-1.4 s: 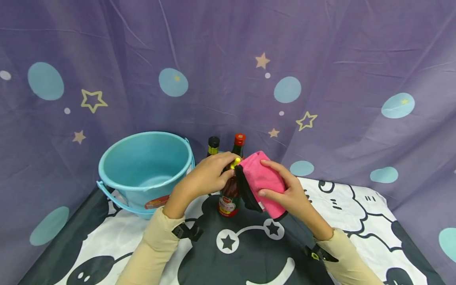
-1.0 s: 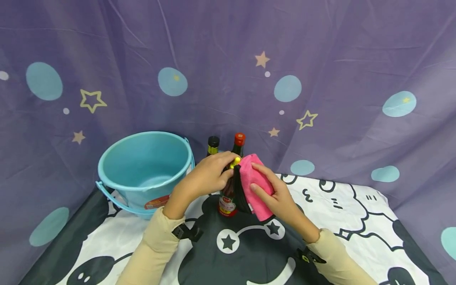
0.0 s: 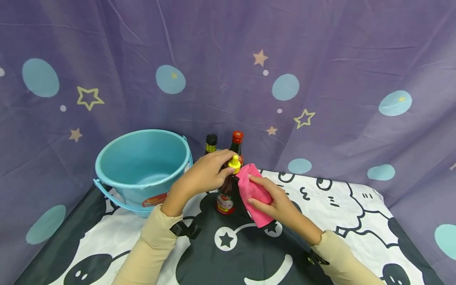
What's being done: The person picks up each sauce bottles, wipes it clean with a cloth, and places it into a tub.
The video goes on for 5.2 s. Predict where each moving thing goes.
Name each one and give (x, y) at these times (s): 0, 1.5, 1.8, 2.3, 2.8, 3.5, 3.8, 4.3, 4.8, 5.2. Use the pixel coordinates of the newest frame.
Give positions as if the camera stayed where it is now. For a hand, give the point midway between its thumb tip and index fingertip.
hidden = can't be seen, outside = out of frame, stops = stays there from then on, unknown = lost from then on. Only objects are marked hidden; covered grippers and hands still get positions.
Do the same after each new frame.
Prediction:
pink cloth: (255, 195) (254, 205) (255, 207) (255, 213) (255, 216) (258, 215) (264, 205) (258, 191) (254, 194) (253, 196)
right hand: (244, 191) (243, 204) (243, 206) (242, 212) (240, 216) (243, 214) (249, 202) (245, 185) (241, 189) (241, 193)

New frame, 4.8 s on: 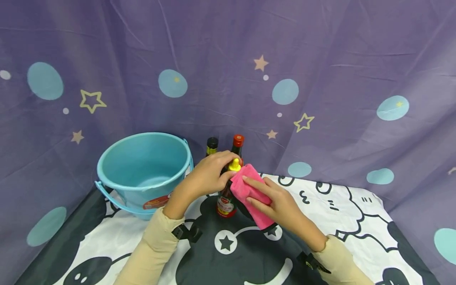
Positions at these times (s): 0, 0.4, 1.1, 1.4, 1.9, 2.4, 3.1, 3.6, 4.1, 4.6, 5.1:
pink cloth: (254, 196) (253, 198) (252, 201) (252, 206) (253, 209) (254, 211) (254, 220) (256, 221) (257, 220) (265, 211) (268, 204)
right hand: (241, 192) (241, 195) (240, 199) (240, 204) (241, 207) (242, 211) (241, 221) (242, 222) (244, 221) (251, 209) (255, 201)

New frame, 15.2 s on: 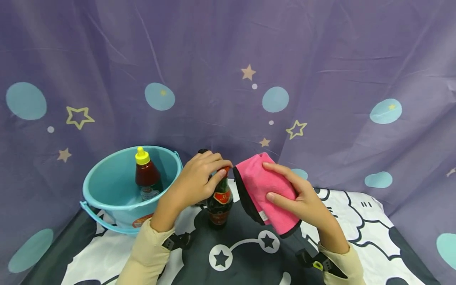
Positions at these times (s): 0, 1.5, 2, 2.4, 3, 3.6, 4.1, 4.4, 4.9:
pink cloth: (267, 193) (240, 198) (237, 201) (236, 200) (236, 201) (238, 208) (240, 214) stops
right hand: (262, 183) (229, 188) (225, 191) (224, 194) (223, 196) (224, 204) (225, 211) (225, 213) (227, 215)

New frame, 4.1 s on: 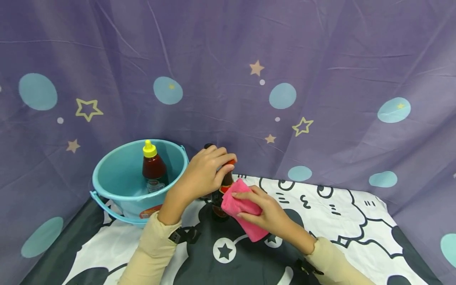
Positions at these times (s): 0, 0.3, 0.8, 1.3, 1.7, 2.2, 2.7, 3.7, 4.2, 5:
pink cloth: (244, 209) (245, 210) (246, 212) (245, 212) (246, 214) (247, 215) (247, 219) (249, 223) (249, 222) (269, 187)
right hand: (230, 206) (230, 207) (232, 210) (232, 211) (233, 212) (235, 215) (234, 219) (232, 223) (233, 224) (256, 181)

